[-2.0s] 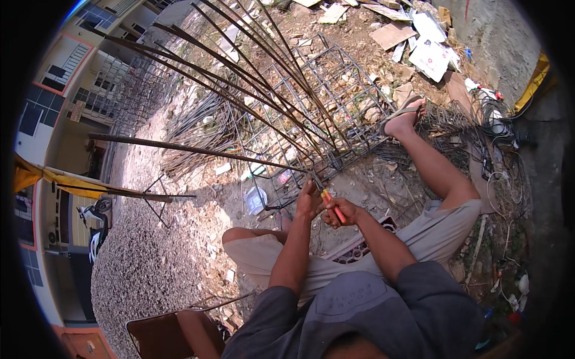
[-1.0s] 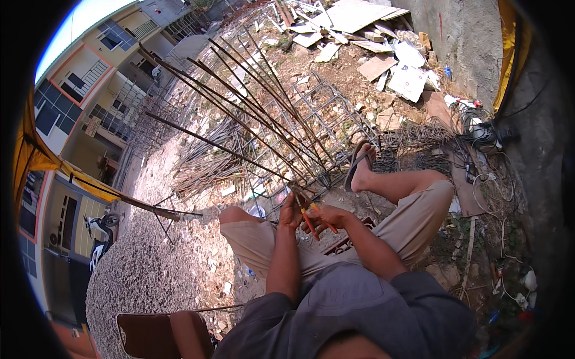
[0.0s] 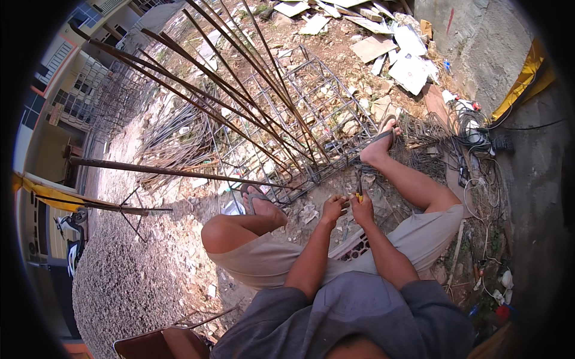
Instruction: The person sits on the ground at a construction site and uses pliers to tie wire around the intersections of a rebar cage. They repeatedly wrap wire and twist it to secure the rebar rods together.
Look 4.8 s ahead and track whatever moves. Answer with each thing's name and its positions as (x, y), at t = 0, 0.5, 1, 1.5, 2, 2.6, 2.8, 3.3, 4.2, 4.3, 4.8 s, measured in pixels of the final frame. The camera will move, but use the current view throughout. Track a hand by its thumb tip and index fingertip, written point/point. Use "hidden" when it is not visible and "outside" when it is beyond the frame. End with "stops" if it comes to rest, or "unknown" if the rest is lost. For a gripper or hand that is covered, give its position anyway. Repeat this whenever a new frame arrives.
orange-handled pliers: (359, 195) (344, 203) (345, 215) (323, 228) stops
rebar cage with long rusty rods: (283, 139) (283, 139) (283, 139) (283, 139) (292, 126) (291, 123) (290, 111) (285, 115) (288, 119) (284, 121) (297, 129)
left hand: (344, 196)/(345, 198) (332, 200)/(335, 200) (326, 204)/(326, 205) (327, 204)/(328, 205) (297, 127)/(294, 126) (301, 128)/(299, 121) (312, 130)/(305, 122) (318, 139)/(311, 130) (315, 145)/(314, 138) (314, 145)/(313, 138) (314, 147)/(314, 146)
right hand: (351, 196)/(355, 196) (335, 204)/(337, 203) (339, 219)/(345, 219) (330, 207)/(329, 204) (333, 203)/(332, 201) (323, 145)/(318, 143) (289, 82)/(284, 82) (293, 84)/(288, 85) (286, 104)/(282, 104) (286, 105)/(282, 105) (310, 110)/(305, 109)

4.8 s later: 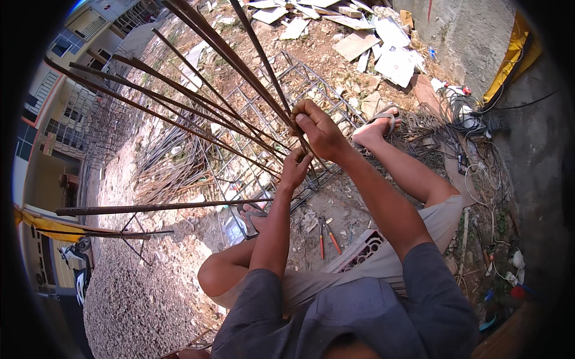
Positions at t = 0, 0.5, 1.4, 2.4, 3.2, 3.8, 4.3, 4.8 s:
rebar cage with long rusty rods: (287, 139) (290, 138) (278, 131) (278, 137) (295, 144) (297, 142) (291, 147) (289, 148)
left hand: (310, 154)/(310, 152) (309, 155)/(312, 157) (299, 151)/(301, 152) (301, 147)/(304, 144) (318, 159)/(317, 158) (313, 160)/(317, 160) (315, 158)/(318, 157) (308, 163)/(305, 172)
right hand: (299, 117)/(294, 117) (294, 113)/(290, 113) (265, 95)/(261, 96) (277, 103)/(273, 104) (298, 124)/(289, 128) (305, 145)/(300, 144) (278, 136)/(273, 134) (288, 127)/(282, 125)

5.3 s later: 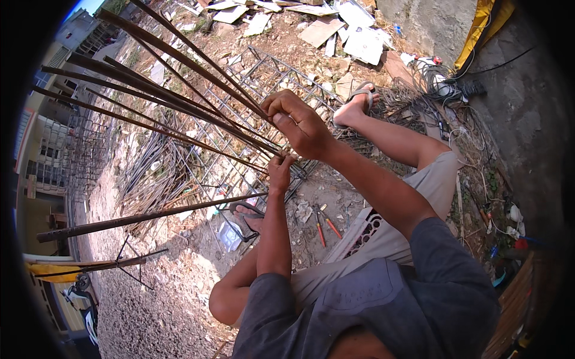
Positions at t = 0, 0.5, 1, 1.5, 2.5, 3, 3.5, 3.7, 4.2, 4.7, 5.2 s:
thin tie wire: hidden hidden hidden hidden (330, 181) (350, 166) (326, 173) (343, 179) (333, 173) (333, 176) (327, 176)
rebar cage with long rusty rods: (268, 136) (275, 136) (287, 135) (290, 135) (287, 136) (281, 138) (279, 140) (286, 138) (291, 139) (285, 138) (276, 135)
left hand: (293, 154)/(289, 161) (293, 157)/(284, 166) (293, 157)/(286, 150) (292, 154)/(290, 152) (293, 162)/(287, 156) (295, 153)/(289, 148) (304, 165)/(292, 156) (306, 165)/(299, 156) (304, 167)/(302, 167) (297, 159)/(299, 160) (275, 159)/(280, 157)
right hand: (282, 115)/(278, 114) (334, 169)/(333, 167) (319, 163)/(318, 163) (328, 178)/(327, 179) (318, 183)/(318, 181) (339, 156)/(338, 154) (315, 168)/(314, 166) (311, 169)/(312, 166) (324, 178)/(327, 165) (379, 198)/(379, 191) (351, 189)/(356, 174)

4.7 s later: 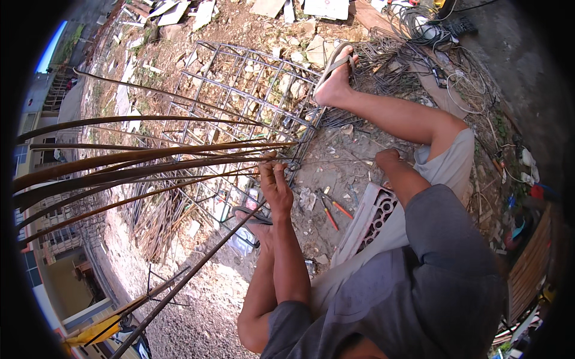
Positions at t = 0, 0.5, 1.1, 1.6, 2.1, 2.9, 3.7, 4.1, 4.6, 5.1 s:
thin tie wire: (328, 161) (321, 164) (311, 175) (260, 273) (227, 323) (265, 265) (297, 155) (290, 162) stops
left hand: (280, 162)/(283, 162) (256, 168)/(262, 162) (246, 220)/(252, 217) (189, 339)/(197, 335) outside (225, 273)/(231, 262) (292, 167)/(283, 159) (283, 167)/(269, 165) (286, 166)/(271, 164) (288, 165)/(265, 165)
right hand: (384, 168)/(382, 160) (352, 168)/(353, 149) (348, 173)/(342, 161) (367, 153)/(366, 150) (377, 166)/(377, 159) (293, 267)/(271, 257) (316, 150)/(314, 149) (303, 152)/(303, 152) (301, 153)/(302, 155) (302, 158)/(297, 153)

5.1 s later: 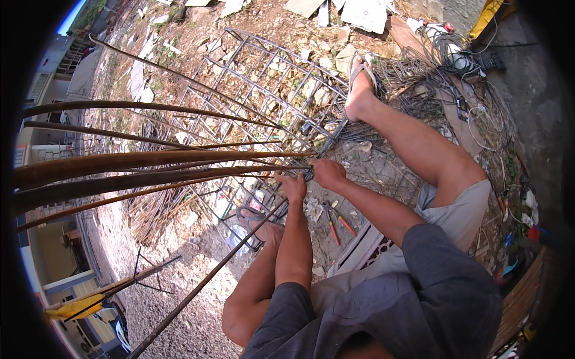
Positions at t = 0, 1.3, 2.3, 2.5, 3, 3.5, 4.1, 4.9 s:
left hand: (300, 173)/(276, 170) (294, 175)/(285, 173) (306, 178)/(296, 175) (306, 178)/(294, 177) (303, 174)/(302, 172) (302, 171)/(302, 170) (299, 174)/(284, 173) (309, 179)/(312, 180)

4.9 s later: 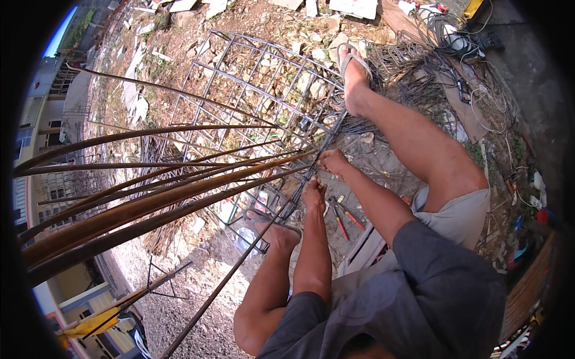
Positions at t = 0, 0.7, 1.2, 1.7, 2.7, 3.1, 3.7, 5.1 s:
left hand: (312, 176)/(315, 177) (317, 177)/(319, 179) (317, 173)/(320, 171) (311, 167)/(314, 165) (306, 161)/(304, 157) (301, 162)/(295, 163) (309, 174)/(308, 174) (306, 157)/(290, 160)
right hand: (318, 162)/(318, 161) (314, 167)/(315, 166) (317, 169)/(313, 167) (313, 168)/(312, 170) (310, 165)/(318, 170) (315, 169)/(315, 167) (313, 174)/(313, 169) (339, 198)/(343, 201)

